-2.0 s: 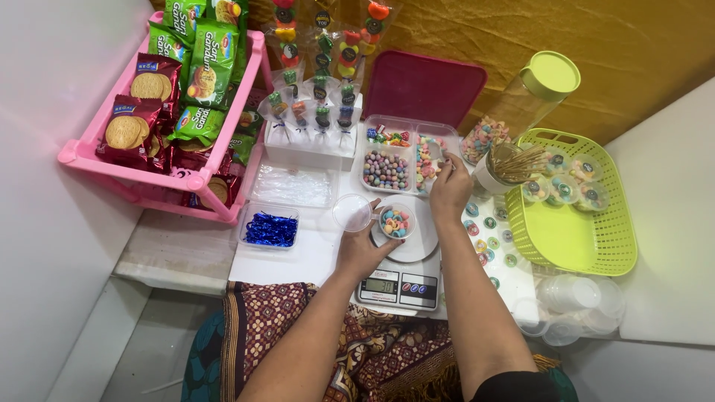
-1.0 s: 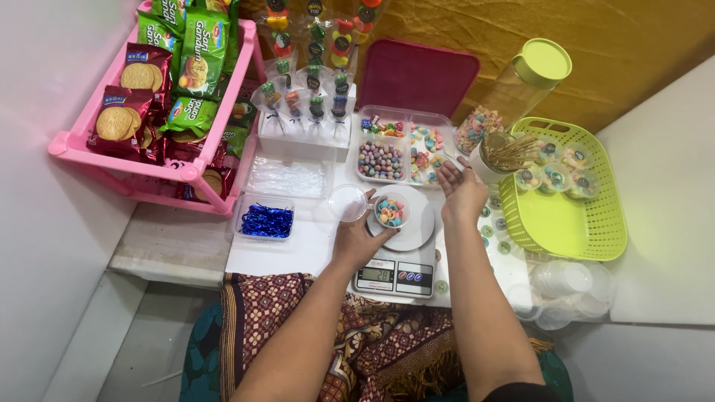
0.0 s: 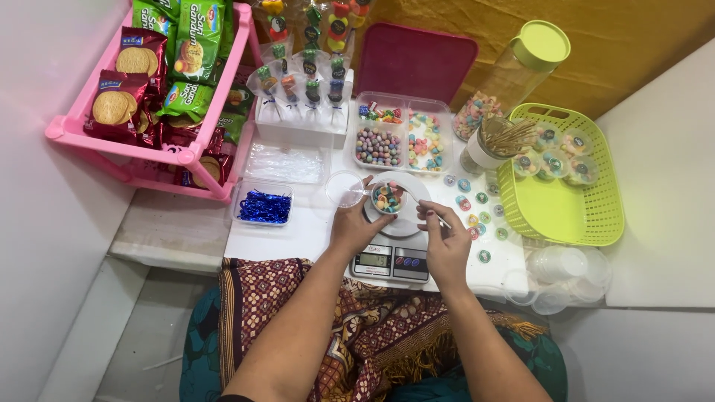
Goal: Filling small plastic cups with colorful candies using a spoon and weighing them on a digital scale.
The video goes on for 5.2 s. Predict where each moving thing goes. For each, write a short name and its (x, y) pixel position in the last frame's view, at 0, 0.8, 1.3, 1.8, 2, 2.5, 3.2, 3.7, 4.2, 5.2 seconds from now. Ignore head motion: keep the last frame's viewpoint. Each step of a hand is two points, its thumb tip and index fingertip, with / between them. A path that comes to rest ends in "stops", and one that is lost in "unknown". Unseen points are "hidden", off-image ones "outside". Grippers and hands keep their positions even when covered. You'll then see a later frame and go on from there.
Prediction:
clear plastic spoon: (413, 203) (412, 210) (414, 211) (422, 214) (412, 209) (419, 217) (411, 214) (406, 213) (410, 215) (402, 211)
right hand: (430, 211)/(418, 203) (424, 215)/(411, 213) (426, 215)/(413, 215) (432, 211)/(421, 207) (425, 214)/(414, 210) (429, 217)/(416, 219) (423, 218)/(411, 218) (417, 217)/(405, 216) (424, 218)/(410, 219) (408, 218)/(398, 213)

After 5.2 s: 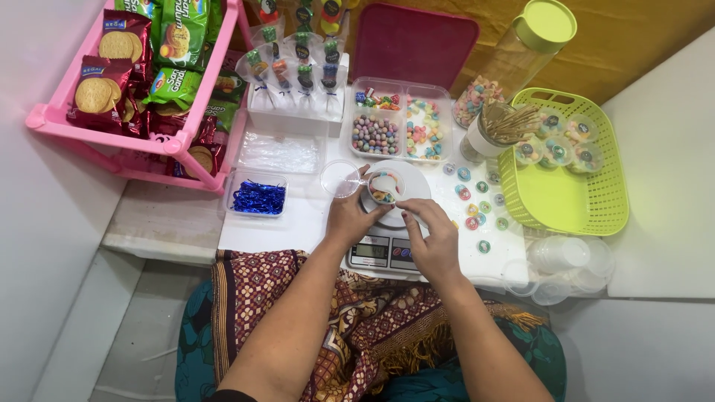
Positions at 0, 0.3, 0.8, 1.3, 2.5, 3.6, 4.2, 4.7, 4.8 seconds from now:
clear plastic spoon: (400, 202) (406, 201) (410, 200) (409, 197) (416, 203) (405, 201) stops
right hand: (406, 210)/(395, 205) (418, 207)/(407, 205) (423, 205)/(409, 204) (418, 206)/(407, 201) (428, 204)/(414, 202) (415, 206)/(403, 202) stops

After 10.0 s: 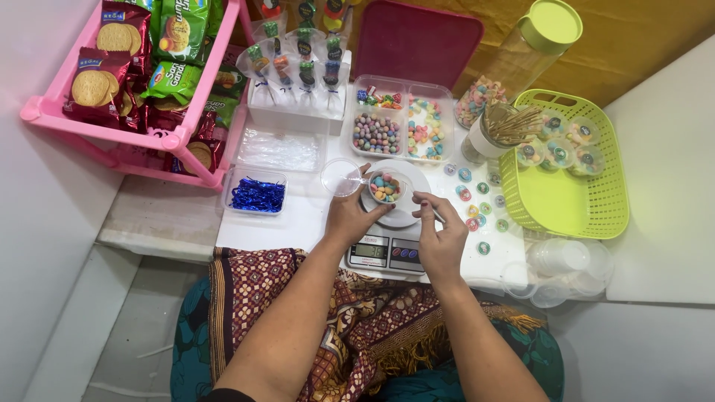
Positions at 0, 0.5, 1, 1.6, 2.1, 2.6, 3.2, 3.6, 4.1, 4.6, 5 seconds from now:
clear plastic spoon: (417, 198) (404, 198) (404, 201) (404, 204) (407, 203) (402, 206) (415, 205) (402, 205) (446, 151) (442, 146) (453, 150)
right hand: (426, 199)/(413, 193) (413, 203)/(400, 198) (415, 204)/(400, 201) (417, 206)/(402, 204) (420, 206)/(406, 205) (413, 209)/(399, 207) (426, 207)/(412, 208) (410, 210)/(397, 208) (454, 154)/(446, 146) (460, 150)/(448, 143) (480, 165)/(466, 153)

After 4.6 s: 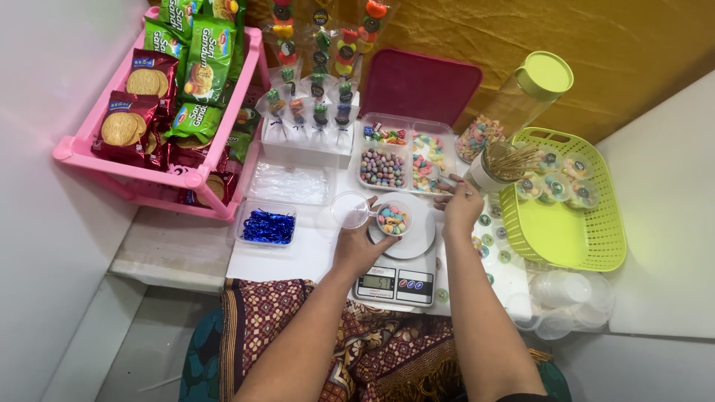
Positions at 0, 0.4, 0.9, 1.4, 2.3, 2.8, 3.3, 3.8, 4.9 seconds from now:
clear plastic spoon: (446, 180) (456, 184) (422, 225) (419, 234) (431, 235) (427, 241) stops
right hand: (463, 184)/(451, 176) (483, 198)/(469, 186) (439, 239)/(425, 226) (430, 244)/(417, 233) (448, 241)/(432, 234) (437, 245)/(424, 240) (435, 245)/(422, 241) (436, 247)/(423, 245) (431, 244)/(417, 241)

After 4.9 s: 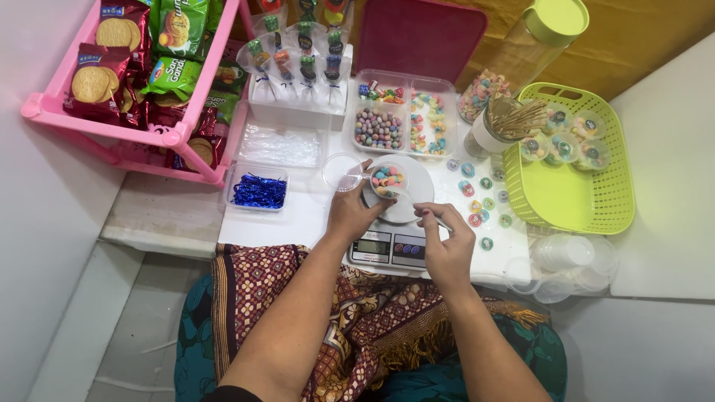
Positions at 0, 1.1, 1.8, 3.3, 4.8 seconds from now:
clear plastic spoon: (417, 207) (410, 203) (419, 198) (441, 142) (441, 142)
right hand: (426, 208)/(412, 205) (421, 205)/(408, 202) (430, 203)/(417, 198) (401, 246)/(420, 186) (399, 244)/(419, 184)

